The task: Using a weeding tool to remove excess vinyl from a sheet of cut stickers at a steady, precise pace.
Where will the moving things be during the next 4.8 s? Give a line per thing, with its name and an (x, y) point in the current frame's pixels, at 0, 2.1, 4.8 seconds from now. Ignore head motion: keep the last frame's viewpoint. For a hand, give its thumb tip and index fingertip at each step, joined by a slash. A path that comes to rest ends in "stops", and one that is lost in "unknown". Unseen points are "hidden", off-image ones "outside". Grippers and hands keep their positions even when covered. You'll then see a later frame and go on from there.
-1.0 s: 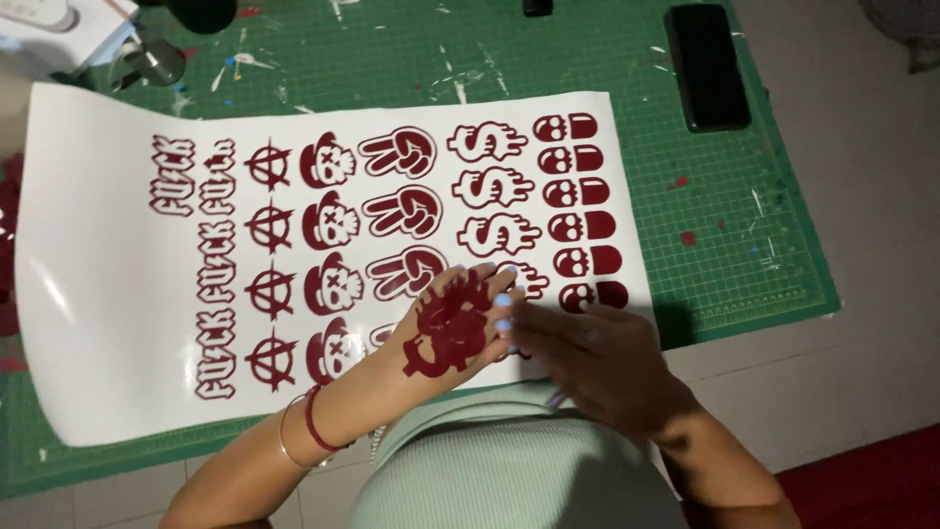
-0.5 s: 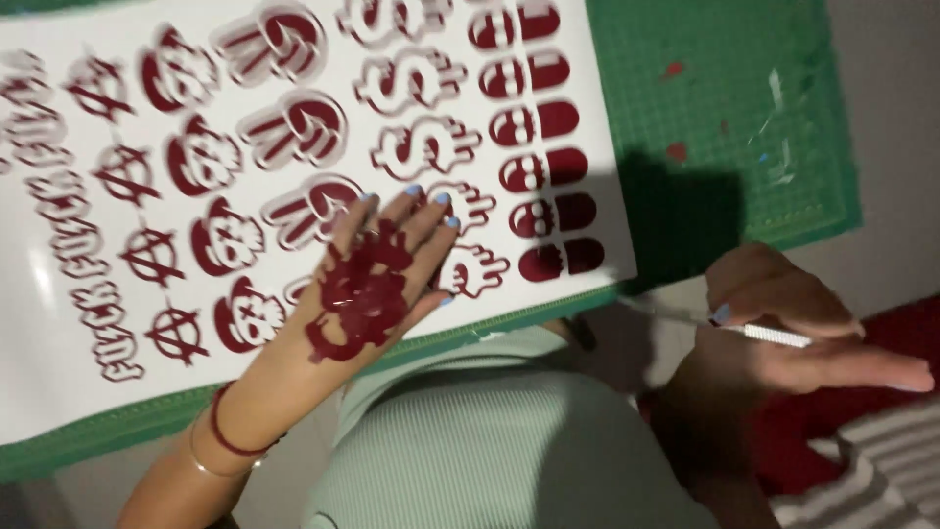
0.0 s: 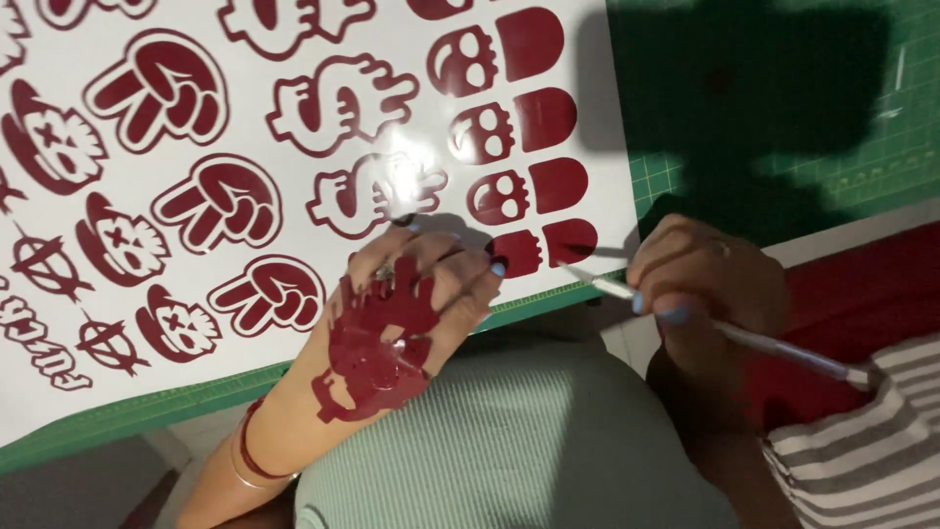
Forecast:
silver craft knife: (715, 326) (670, 289) (623, 299)
left hand: (418, 276)/(362, 298) (494, 258)/(500, 256) (426, 221)/(398, 250)
right hand: (663, 298)/(643, 304) (628, 249)/(622, 292) (586, 280)/(572, 284)

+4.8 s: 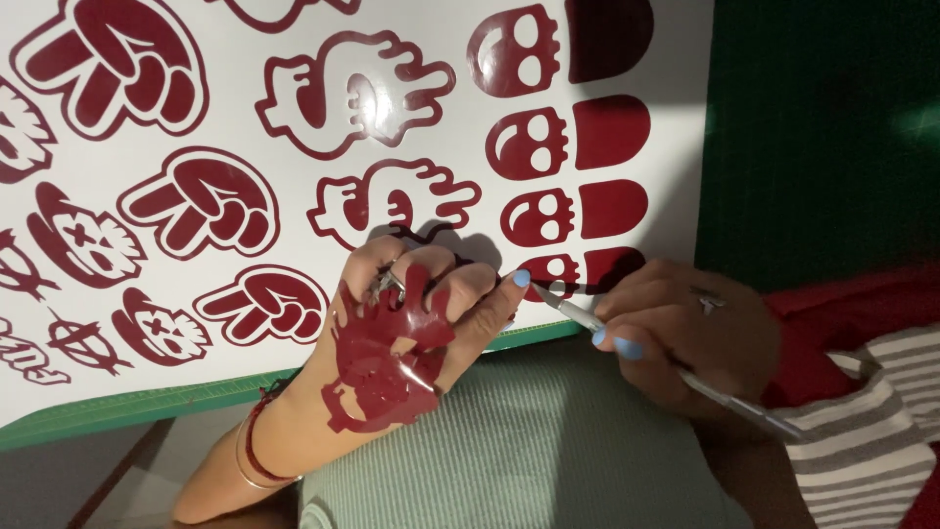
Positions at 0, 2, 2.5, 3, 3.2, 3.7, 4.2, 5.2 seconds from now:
silver craft knife: (665, 360) (771, 370) (738, 355) (694, 491) outside (321, 522) outside (136, 501)
left hand: (440, 237)/(408, 273) (485, 259)/(419, 288) (561, 323)/(581, 317) (377, 382)/(399, 368) (297, 460)/(322, 435) (215, 488)/(169, 507) (302, 424)/(194, 396) (210, 393)/(193, 402)
right hand: (626, 334)/(605, 329) (713, 333)/(698, 335) (708, 323)/(676, 329) (660, 499)/(604, 407) outside/(441, 448) (235, 517)/(212, 489) outside (38, 466)/(83, 463)

